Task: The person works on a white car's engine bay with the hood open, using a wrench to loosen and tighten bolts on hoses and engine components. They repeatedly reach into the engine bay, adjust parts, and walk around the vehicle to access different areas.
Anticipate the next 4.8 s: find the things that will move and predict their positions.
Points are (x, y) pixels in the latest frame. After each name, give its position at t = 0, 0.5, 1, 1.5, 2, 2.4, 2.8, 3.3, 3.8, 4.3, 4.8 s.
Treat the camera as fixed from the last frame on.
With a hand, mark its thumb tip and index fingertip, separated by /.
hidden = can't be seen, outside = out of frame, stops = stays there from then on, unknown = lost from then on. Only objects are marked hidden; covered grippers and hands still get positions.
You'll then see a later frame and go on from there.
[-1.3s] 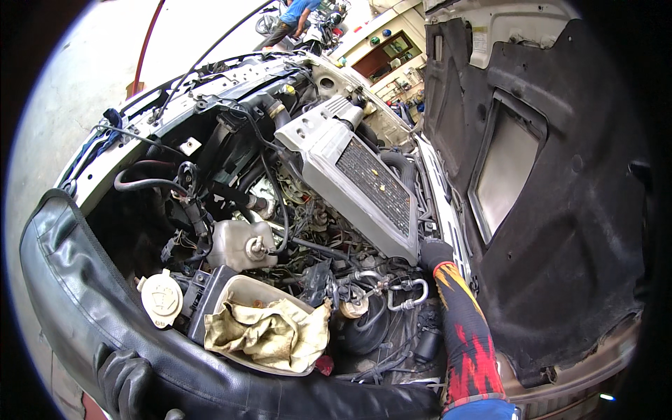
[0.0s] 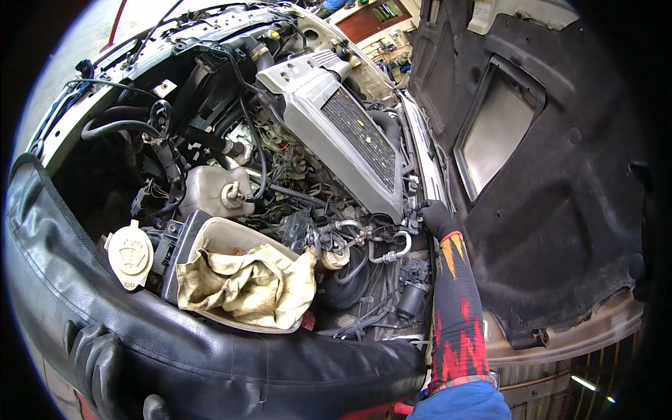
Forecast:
left hand: (147, 398)/(103, 342) (128, 383)/(93, 331) (144, 361)/(108, 329) (143, 359)/(104, 325) (142, 356)/(107, 324) (182, 415)/(99, 388) unknown
right hand: (419, 213)/(415, 212) (409, 214)/(411, 208) (401, 198)/(402, 199) (406, 203)/(407, 204) (402, 206)/(406, 208) (395, 250)/(402, 243) outside (143, 413)/(153, 407) unknown

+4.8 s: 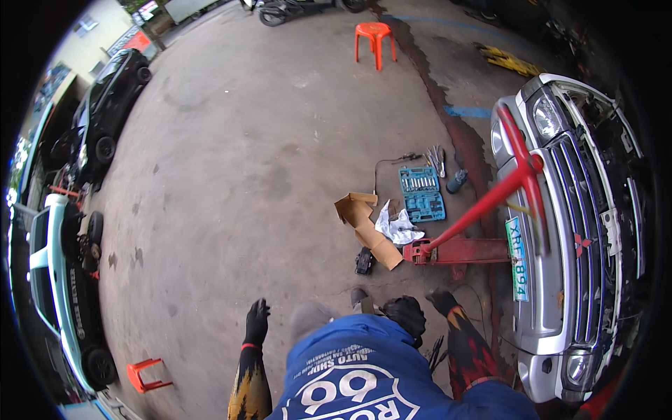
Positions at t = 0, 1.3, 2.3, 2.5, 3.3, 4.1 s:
long screwdriver: hidden (400, 172) (357, 130) (348, 174) outside outside
left hand: (262, 303)/(264, 301) (296, 109)/(291, 114) (299, 135)/(305, 128) (316, 140)/(317, 138) (495, 363)/(511, 352) unknown
right hand: (428, 300)/(426, 298) (415, 168)/(416, 172) (347, 132)/(340, 132) (336, 176)/(329, 175) outside outside

